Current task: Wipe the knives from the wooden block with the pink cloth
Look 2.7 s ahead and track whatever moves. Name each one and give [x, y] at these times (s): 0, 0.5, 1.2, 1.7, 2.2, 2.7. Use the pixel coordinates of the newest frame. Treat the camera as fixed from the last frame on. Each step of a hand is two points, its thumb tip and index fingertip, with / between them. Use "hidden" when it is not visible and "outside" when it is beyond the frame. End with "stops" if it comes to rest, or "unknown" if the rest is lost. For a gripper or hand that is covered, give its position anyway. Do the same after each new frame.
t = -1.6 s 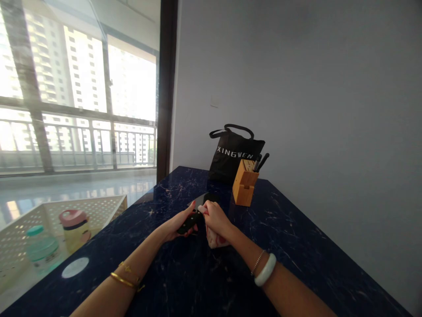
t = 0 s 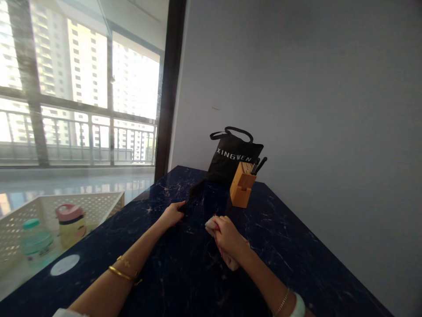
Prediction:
cleaver with black handle: [191, 196] [189, 201] [195, 204] [191, 210] [198, 204] [199, 208]
pink patterned cloth: [226, 252] [224, 251] [222, 249] [204, 223] [203, 248] [209, 258]
left hand: [184, 215]/[186, 202] [181, 214]/[181, 207] [190, 219]/[189, 214] [185, 198]/[194, 213] [182, 196]/[194, 214] [186, 198]/[194, 214]

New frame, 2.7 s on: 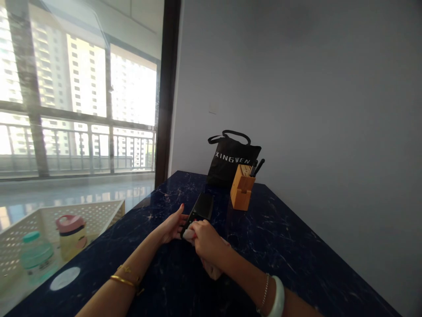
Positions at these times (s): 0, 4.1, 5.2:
pink patterned cloth: [211, 263] hidden [220, 242]
left hand: [186, 203]/[194, 219] [197, 234]/[197, 225] [196, 234]/[194, 228]

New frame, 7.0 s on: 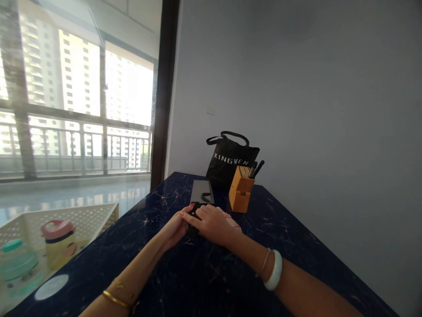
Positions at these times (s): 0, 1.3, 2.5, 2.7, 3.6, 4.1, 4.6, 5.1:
cleaver with black handle: [200, 197] [261, 150] [245, 159] stops
slim pointed knife: [253, 169] [253, 169] [253, 169] [253, 168] [235, 157] [185, 210] [198, 206] [211, 214]
pink patterned cloth: [229, 221] [229, 221] [229, 221] [229, 221] [229, 221] [229, 221] [236, 227] [240, 228]
left hand: [193, 206]/[199, 208] [196, 206]/[208, 211] [196, 205]/[202, 210] [196, 207]/[202, 212] [203, 214]/[212, 220] [194, 211]/[198, 216] [201, 219]/[197, 226] [207, 227]/[197, 230]
right hand: [195, 222]/[185, 213] [278, 118]/[277, 128] [242, 160]/[249, 158] [253, 169]/[254, 164] [251, 154]/[249, 152] [201, 219]/[199, 215] [216, 220]/[213, 221] [226, 215]/[226, 211]

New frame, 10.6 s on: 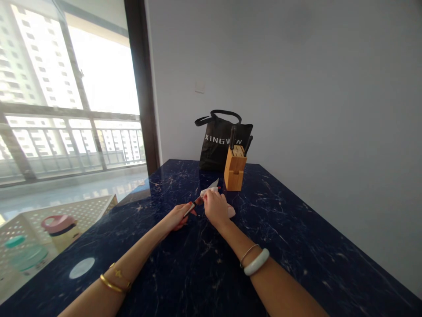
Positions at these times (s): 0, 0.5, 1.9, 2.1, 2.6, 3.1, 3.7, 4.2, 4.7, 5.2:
slim pointed knife: [200, 199] [201, 196] [202, 201] [203, 196] [206, 201] [204, 198] [200, 192] [200, 191] [203, 195] [208, 202]
pink patterned cloth: [222, 203] [218, 205] [223, 205] [218, 204] [233, 201] [231, 201] [222, 206] [225, 208] [217, 205] [222, 205]
right hand: [206, 198]/[205, 199] [200, 202]/[199, 202] [206, 196]/[204, 195] [199, 202]/[197, 201] [222, 189]/[218, 188] [218, 191]/[217, 189] [201, 202]/[200, 202] [206, 198]/[203, 195] [214, 192]/[214, 188] [231, 185]/[230, 184]

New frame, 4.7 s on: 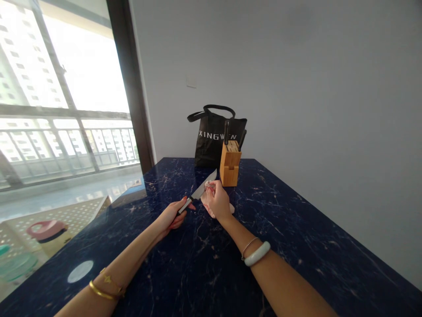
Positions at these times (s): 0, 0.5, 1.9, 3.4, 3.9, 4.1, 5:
slim pointed knife: [198, 192] [203, 199] [195, 190] [205, 201] [197, 196] [198, 195] [197, 192]
pink patterned cloth: [212, 202] [217, 201] [216, 208] [215, 205] [217, 205] [212, 209] [206, 212]
left hand: [187, 198]/[194, 207] [191, 201]/[197, 215] [188, 196]/[194, 206] [195, 203]/[198, 216] [189, 199]/[194, 210] stops
right hand: [209, 188]/[208, 185] [226, 181]/[225, 180] [201, 196]/[199, 196] [225, 183]/[224, 184] [202, 196]/[200, 197] [197, 199]/[195, 199] [203, 195]/[201, 193]

